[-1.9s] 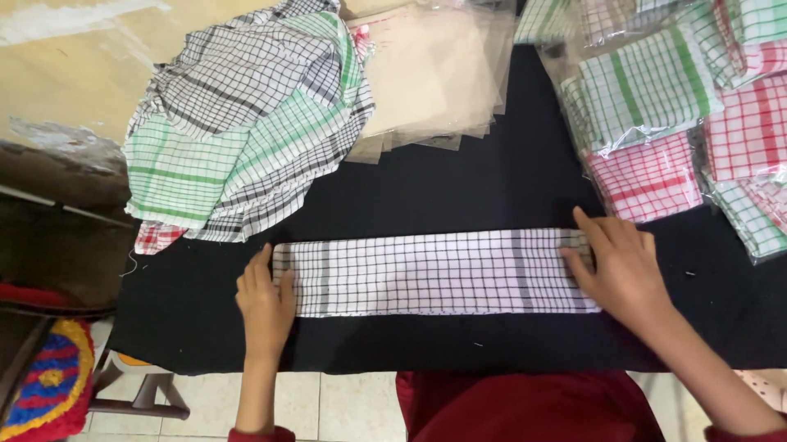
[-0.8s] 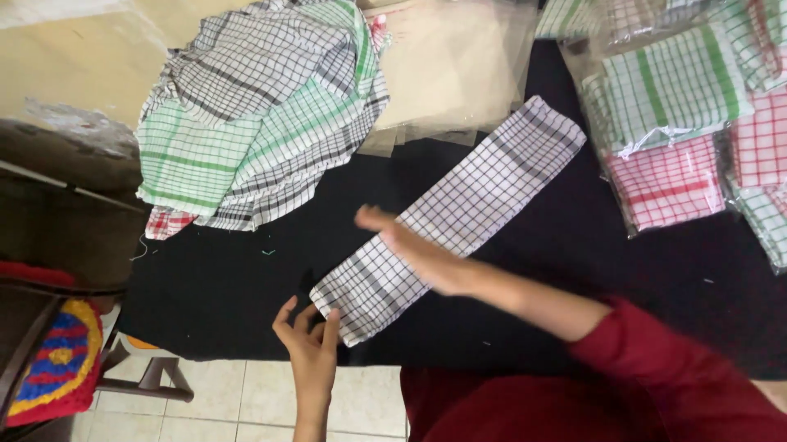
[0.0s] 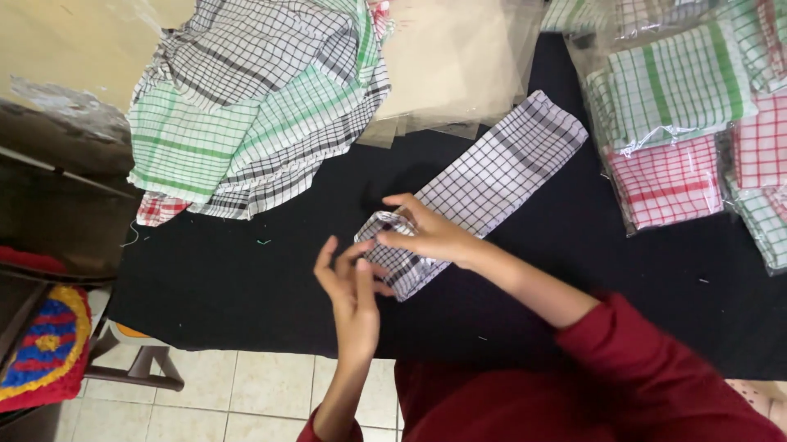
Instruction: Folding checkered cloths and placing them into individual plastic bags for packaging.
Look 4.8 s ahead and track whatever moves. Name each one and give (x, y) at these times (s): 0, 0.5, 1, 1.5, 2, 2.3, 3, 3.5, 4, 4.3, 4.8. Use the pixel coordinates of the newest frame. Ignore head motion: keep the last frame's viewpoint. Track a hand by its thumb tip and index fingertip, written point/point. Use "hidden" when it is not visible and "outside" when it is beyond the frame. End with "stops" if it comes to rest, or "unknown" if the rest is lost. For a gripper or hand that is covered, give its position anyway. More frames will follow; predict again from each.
black-and-white checkered cloth: (473, 194) (477, 193) (478, 192) (482, 194) (467, 206) (485, 188) (493, 186) (502, 185) (493, 190) (485, 197) (503, 158)
left hand: (362, 264)/(334, 239) (409, 275)/(378, 234) (414, 279)/(387, 236) (388, 232)/(372, 236) (370, 239)/(373, 247) (413, 203)/(405, 188) (425, 202)/(416, 192) (471, 234)/(471, 187) (447, 195)/(429, 194) (438, 198)/(444, 223) (467, 155)/(447, 153)
right hand: (379, 236)/(384, 204) (414, 231)/(404, 191) (397, 282)/(397, 221) (412, 312)/(397, 227) (423, 255)/(405, 230) (448, 218)/(444, 214) (495, 226)/(498, 216) (473, 263)/(475, 208) (477, 292)/(464, 219) (477, 285)/(464, 216) (512, 166)/(513, 165)

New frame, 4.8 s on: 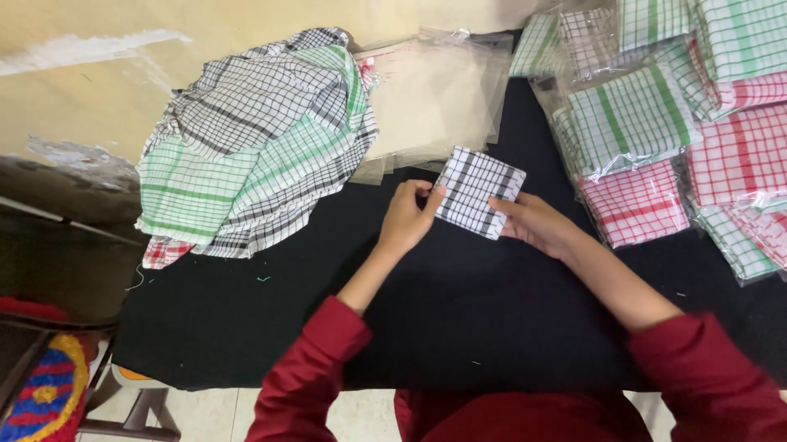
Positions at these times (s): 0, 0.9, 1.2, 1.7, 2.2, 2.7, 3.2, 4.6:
clear plastic bag: hidden hidden hidden hidden (432, 107) (484, 163) (496, 217) (440, 257)
left hand: (446, 191)/(430, 190) (477, 203)/(478, 175) (474, 209)/(477, 175) (435, 143)/(436, 124) (403, 131)/(390, 122) (454, 184)/(454, 166) (462, 221)/(419, 165) (428, 217)/(439, 214)
right hand: (488, 199)/(491, 198) (475, 205)/(488, 172) (481, 208)/(494, 174) (512, 185)/(522, 156) (507, 186)/(512, 159) (529, 152)/(548, 133) (501, 192)/(510, 161) (484, 197)/(497, 176)

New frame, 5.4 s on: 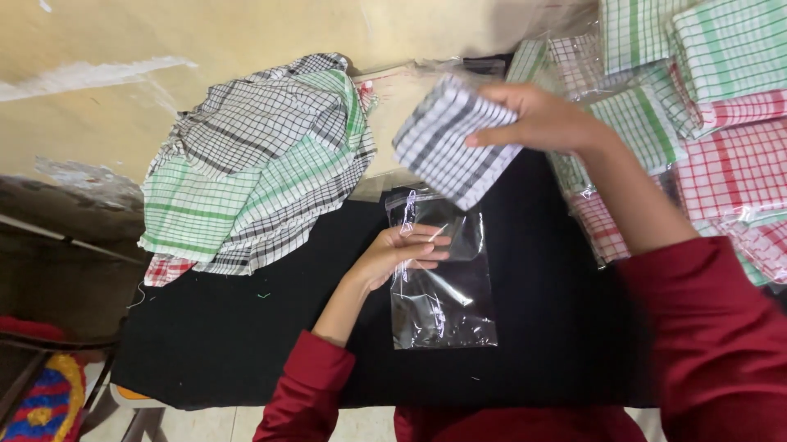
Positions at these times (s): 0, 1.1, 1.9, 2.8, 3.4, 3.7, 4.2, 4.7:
black-and-white checkered cloth: (457, 141) (455, 198) (445, 212) (437, 256) (442, 216) (460, 206) (467, 236) (467, 239)
clear plastic bag: (440, 270) (451, 278) (444, 264) (441, 246) (444, 195) (460, 183) (470, 215) (477, 222)
left hand: (431, 250)/(441, 232) (431, 245)/(438, 220) (426, 235)/(427, 211) (406, 238)/(410, 186) (421, 238)/(410, 189) (426, 241)/(413, 186) (426, 231)/(415, 207) (463, 227)/(465, 192)
right hand: (471, 141)/(452, 121) (459, 186)/(437, 163) (438, 189)/(434, 169) (427, 229)/(429, 229) (429, 190)/(443, 185) (446, 169)/(459, 168) (462, 144)/(465, 117) (463, 220)/(477, 182)

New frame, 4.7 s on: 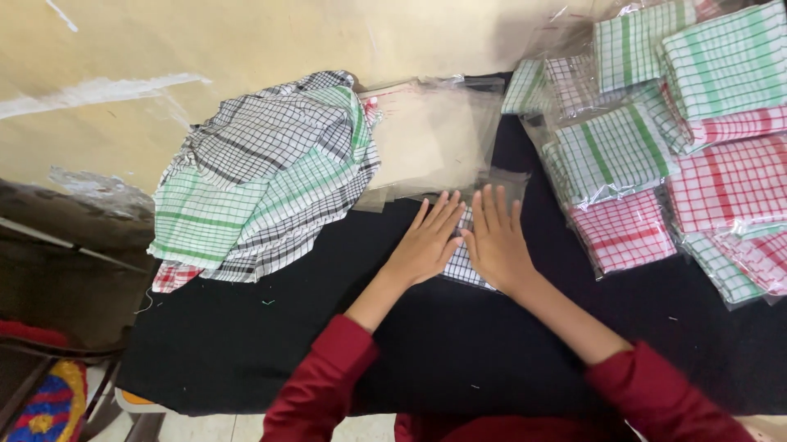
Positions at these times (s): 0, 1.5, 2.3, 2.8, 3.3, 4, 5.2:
black-and-white checkered cloth: (467, 250) (488, 253) (635, 232) (644, 232) stops
clear plastic bag: (477, 233) (491, 231) (640, 213) (646, 216) stops
black-and-white checkered cloth: (258, 138) (258, 138) (258, 138) (253, 136) (257, 129) (297, 192) (425, 317)
left hand: (464, 238)/(465, 204) (438, 232)/(435, 215) (429, 224)/(429, 210) (239, 190)/(233, 166) (243, 148)/(245, 154) (429, 183)/(417, 194) (313, 226)/(302, 205)
right hand: (463, 231)/(477, 195) (515, 233)/(543, 188) (622, 224)/(642, 186) (505, 276)/(497, 258) (507, 274)/(499, 260) (415, 196)/(417, 186) (411, 199)/(401, 171)

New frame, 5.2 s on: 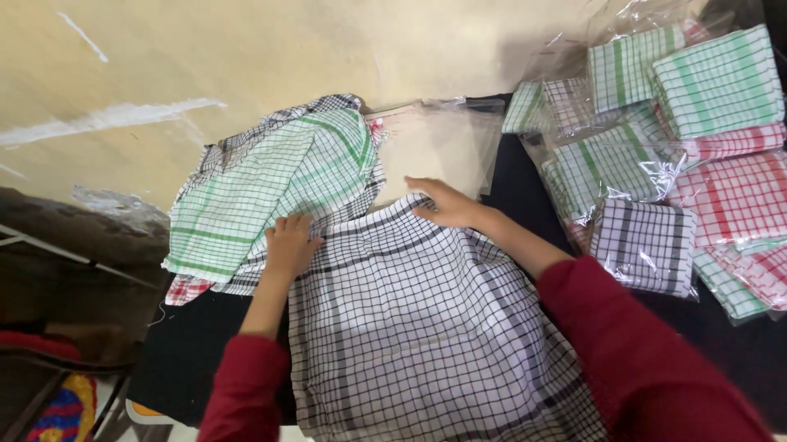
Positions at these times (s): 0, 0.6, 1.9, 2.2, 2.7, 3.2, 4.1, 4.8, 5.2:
black-and-white checkered cloth: (424, 325) (412, 307) (428, 280) (427, 282) (421, 283) (411, 278) (417, 278) (415, 282) (415, 288)
left hand: (319, 240)/(309, 219) (275, 206)/(263, 202) (360, 200)/(346, 183) (350, 203)/(331, 187) (369, 244)/(352, 224) (419, 293)/(405, 255) (430, 368)/(409, 324) (370, 409)/(340, 349) (311, 434)/(326, 376)
right hand: (413, 212)/(403, 186) (505, 197)/(506, 201) (461, 180)/(467, 157) (482, 175)/(496, 152) (471, 226)/(480, 197) (406, 298)/(408, 260) (433, 381)/(436, 329) (536, 408)/(524, 348) outside/(549, 412)

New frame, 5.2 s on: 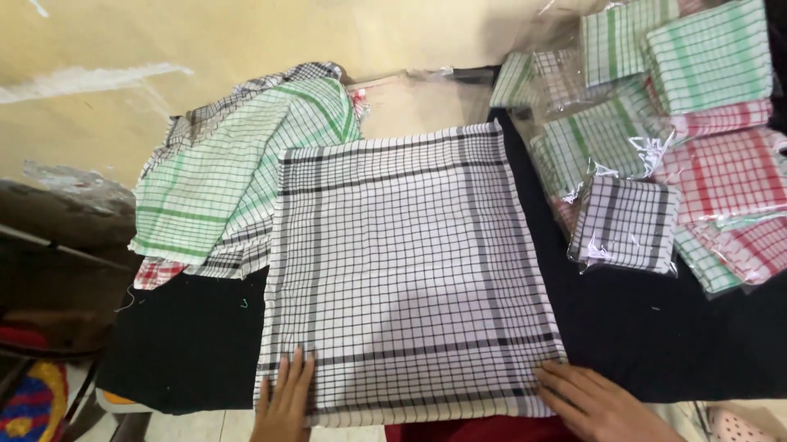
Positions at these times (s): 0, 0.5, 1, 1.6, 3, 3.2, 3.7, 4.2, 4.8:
black-and-white checkered cloth: (403, 270) (407, 272) (417, 292) (413, 254) (411, 243) stops
left hand: (297, 418)/(310, 360) (256, 415)/(262, 416) (238, 386)/(228, 384) (282, 211)/(276, 214) (326, 225)/(304, 197) (304, 231)/(282, 208) (398, 264)/(377, 233) (331, 296)/(311, 259) (290, 319)/(308, 300)
right hand: (555, 420)/(535, 389) (608, 412)/(585, 399) (617, 334)/(604, 351) (509, 167)/(515, 178) (478, 196)/(492, 166) (480, 196)/(494, 167) (425, 265)/(429, 230) (494, 250)/(505, 215) (555, 292)/(512, 271)

